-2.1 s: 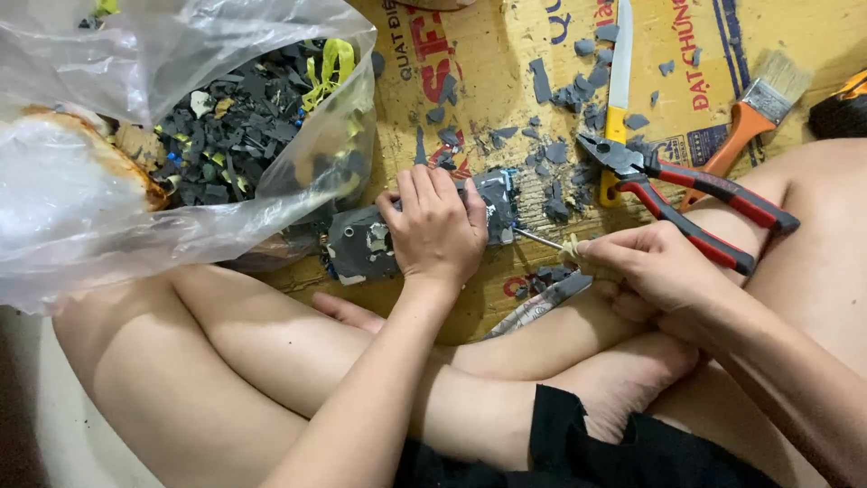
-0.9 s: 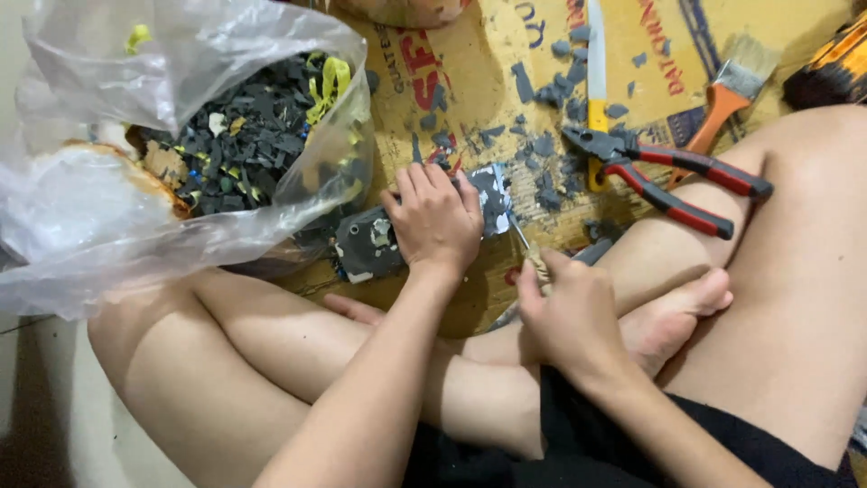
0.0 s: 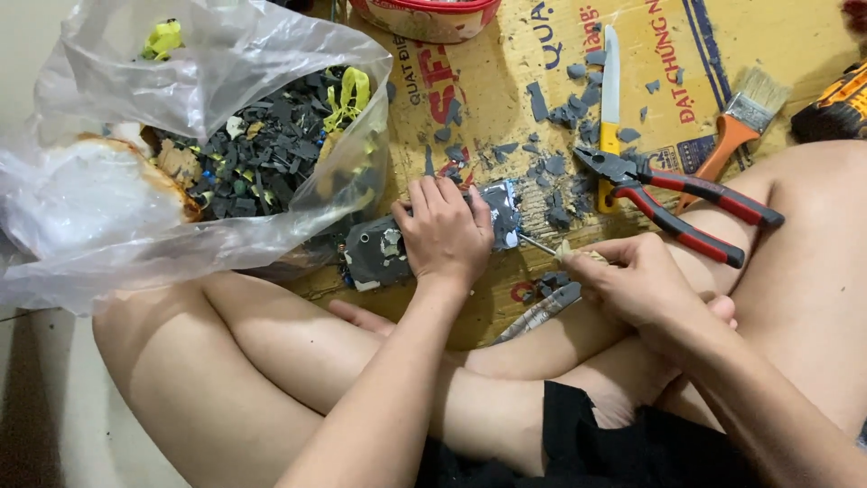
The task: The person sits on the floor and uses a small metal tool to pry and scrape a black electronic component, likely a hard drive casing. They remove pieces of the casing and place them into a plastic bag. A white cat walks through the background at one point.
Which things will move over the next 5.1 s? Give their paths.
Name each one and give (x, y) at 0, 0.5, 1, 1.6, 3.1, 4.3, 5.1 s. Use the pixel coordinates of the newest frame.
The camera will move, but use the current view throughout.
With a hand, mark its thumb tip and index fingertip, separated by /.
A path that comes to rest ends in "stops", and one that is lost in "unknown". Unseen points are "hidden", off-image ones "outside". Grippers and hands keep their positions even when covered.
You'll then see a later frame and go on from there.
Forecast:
small screwdriver with wrapped handle: (564, 253) (565, 252) (549, 267) (560, 251) (535, 274) (551, 269) (554, 246)
left hand: (473, 192)/(450, 192) (474, 193)/(449, 193) (476, 189)/(450, 188) (473, 190)/(449, 189) (468, 193)/(444, 193) (472, 193)/(448, 193) (530, 198)/(450, 185)
right hand: (574, 261)/(564, 266) (575, 260)/(566, 264) (541, 278)/(543, 283) (572, 260)/(567, 277) (528, 286)/(526, 290) (546, 277)/(547, 270) (634, 214)/(675, 179)

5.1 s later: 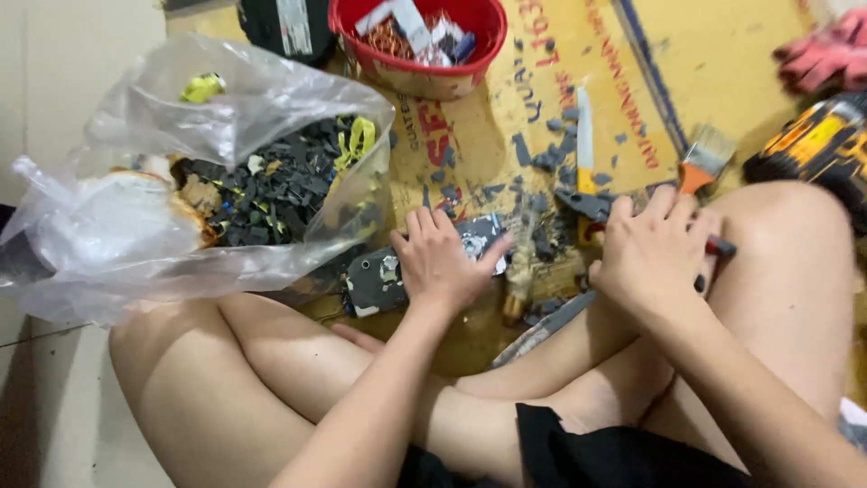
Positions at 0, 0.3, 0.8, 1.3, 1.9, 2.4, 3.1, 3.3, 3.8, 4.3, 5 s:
dark gray coated electronic module: (412, 267) (420, 260) (419, 262) (409, 269) (411, 266) (410, 273) (424, 286) (435, 287) (433, 268) (437, 274) (439, 273)
small screwdriver with wrapped handle: (520, 268) (520, 268) (520, 268) (520, 268) (520, 268) (520, 268) (520, 268) (520, 268) (520, 268) (533, 266) (577, 297)
pliers with red and black handles: (623, 224) (628, 212) (638, 231) (604, 248) (601, 256) (567, 235) (488, 189) (642, 161) (667, 198) stops
left hand: (511, 235)/(441, 224) (499, 289)/(443, 221) (481, 299)/(432, 232) (479, 301)/(430, 231) (488, 289)/(432, 226) (487, 290)/(429, 233) (490, 318)/(441, 231) (487, 301)/(453, 227) (490, 291)/(453, 225) (504, 278)/(469, 233) (481, 219)/(457, 230)
right hand: (603, 251)/(636, 221) (629, 233)/(639, 226) (671, 259)/(659, 240) (656, 258)/(635, 243) (650, 286)/(649, 273) (600, 294)/(588, 289) (529, 224)/(502, 213) (667, 198)/(682, 211) (537, 273)/(564, 276) (529, 254)/(567, 270) (584, 315)/(578, 311)

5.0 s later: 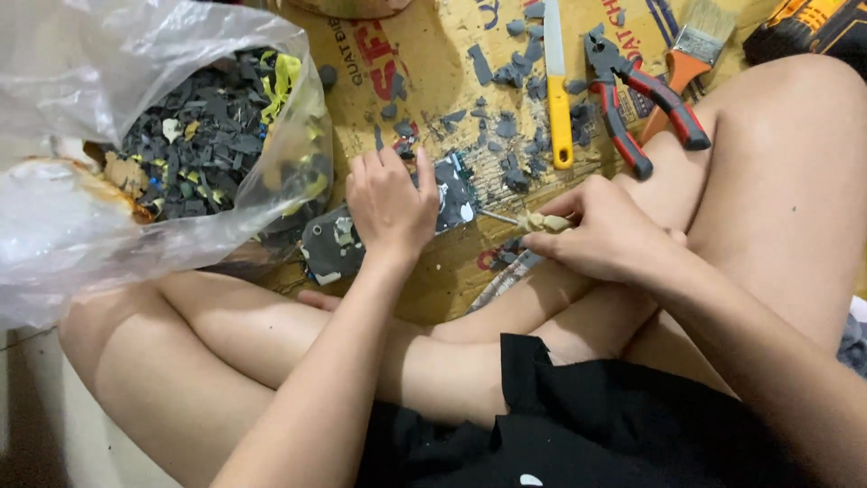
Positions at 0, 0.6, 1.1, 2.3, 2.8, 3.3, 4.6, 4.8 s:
small screwdriver with wrapped handle: (532, 222) (525, 202) (515, 192) (527, 227) (508, 224) (522, 219) (500, 227) (503, 221)
right hand: (541, 241)/(536, 237) (533, 210)/(527, 215) (520, 201)/(516, 209) (526, 239)/(526, 230) (501, 230)/(505, 229) (516, 233)/(528, 213) (508, 250)/(500, 232) (510, 236)/(502, 220)

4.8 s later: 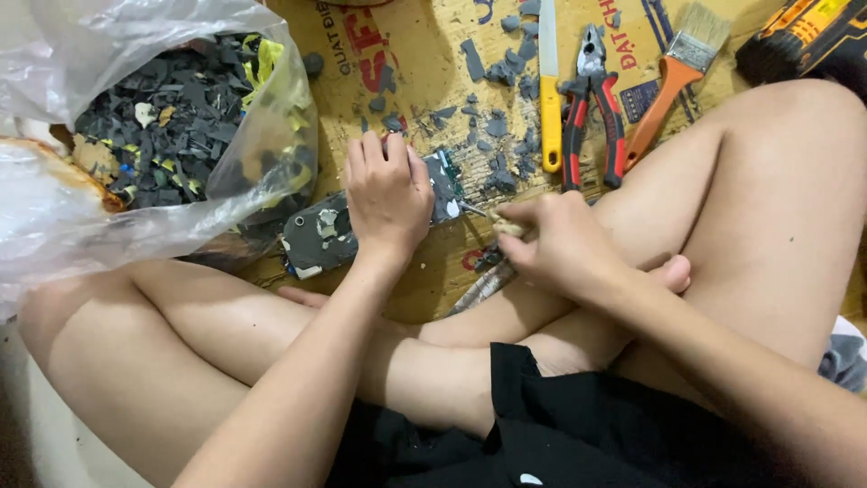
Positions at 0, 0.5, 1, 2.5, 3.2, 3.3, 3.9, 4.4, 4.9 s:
small screwdriver with wrapped handle: (501, 224) (491, 229) (488, 232) (472, 209) (518, 199) (532, 192) (512, 229) (505, 234) (500, 222)
right hand: (508, 239)/(500, 222) (486, 239)/(490, 219) (478, 243)/(486, 220) (472, 241)/(468, 204) (504, 205)/(508, 184) (519, 200)/(527, 176) (522, 228)/(524, 262) (501, 241)/(505, 236) (492, 249)/(504, 225)

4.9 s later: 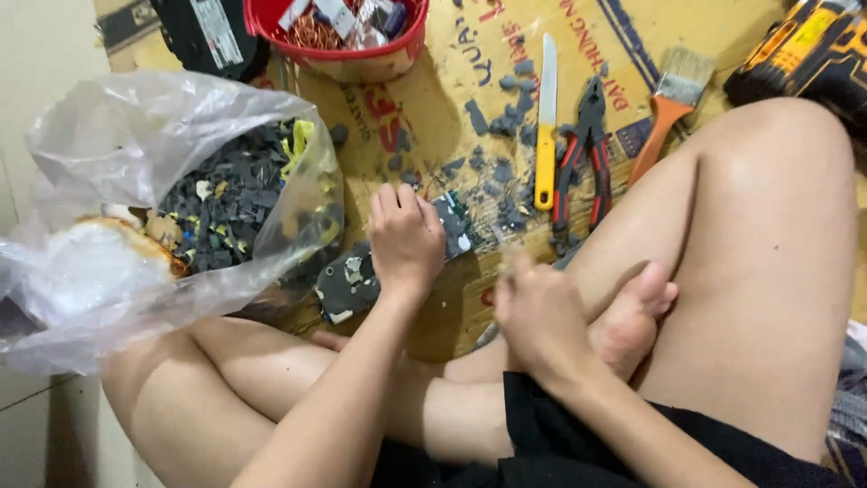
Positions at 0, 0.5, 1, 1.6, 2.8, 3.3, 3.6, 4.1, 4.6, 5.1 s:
dark gray coated electronic module: (393, 259) (391, 271) (390, 262) (397, 259) (395, 265) (399, 272) (406, 262) (404, 262) (393, 185) (415, 206)
small screwdriver with wrapped handle: (509, 258) (514, 248) (510, 254) (506, 265) (492, 266) (529, 233) (526, 233) (523, 233) (534, 226) (552, 201)
left hand: (419, 201)/(417, 211) (420, 208)/(415, 213) (414, 211)/(412, 215) (454, 265)/(402, 214) (408, 219)/(394, 217) (446, 235)/(407, 225) (430, 297)/(391, 232) (417, 297)/(390, 239) (399, 223)/(363, 159) (432, 255)/(387, 195)
right hand: (504, 283)/(513, 261) (509, 257)/(506, 248) (507, 254)/(510, 263) (502, 258)/(511, 261) (480, 265)/(491, 283) (508, 239)/(512, 254) (507, 237)/(512, 260) (503, 234)/(504, 251) (514, 227)/(516, 248) (529, 199)/(525, 214)

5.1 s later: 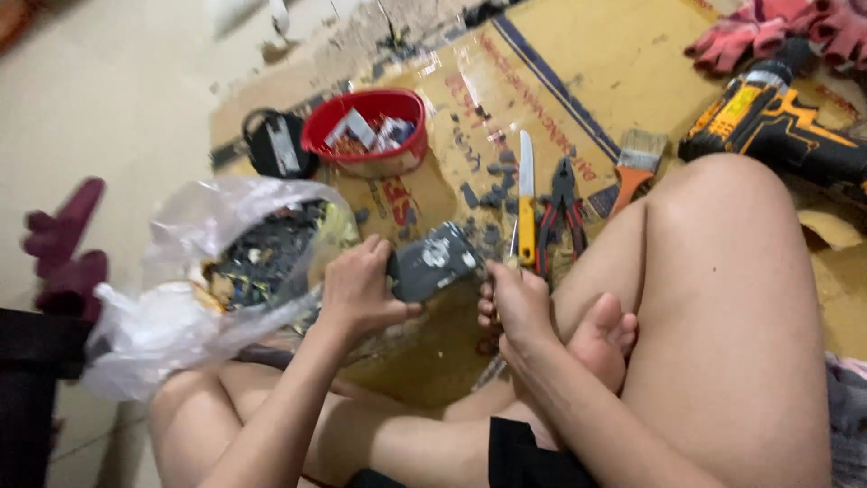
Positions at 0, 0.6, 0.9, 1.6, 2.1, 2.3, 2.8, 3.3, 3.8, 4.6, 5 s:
dark gray coated electronic module: (406, 274) (411, 286) (413, 282) (406, 287) (407, 286) (405, 288) (404, 291) (408, 285) (411, 290) (404, 290) (404, 288)
small screwdriver with wrapped handle: (512, 263) (514, 258) (498, 272) (491, 262) (489, 256) (483, 253) (484, 256) (486, 260) (495, 254) (478, 264) (480, 265)
left hand: (422, 314)/(385, 266) (467, 266)/(424, 238) (467, 279)/(417, 235) (450, 280)/(416, 248) (465, 270)/(422, 239) (461, 266)/(421, 240) (440, 265)/(420, 241) (384, 246)/(387, 260) (390, 251)/(389, 244) (388, 264)/(389, 266) (389, 263)/(391, 265)
right hand: (492, 262)/(491, 275) (511, 271)/(518, 263) (506, 291)/(506, 262) (505, 282)/(483, 258) (494, 272)/(490, 250) (489, 270)/(486, 250) (495, 266)/(481, 252) (503, 271)/(488, 262) (503, 271)/(493, 253) (493, 277)/(467, 260) (495, 277)/(468, 261)

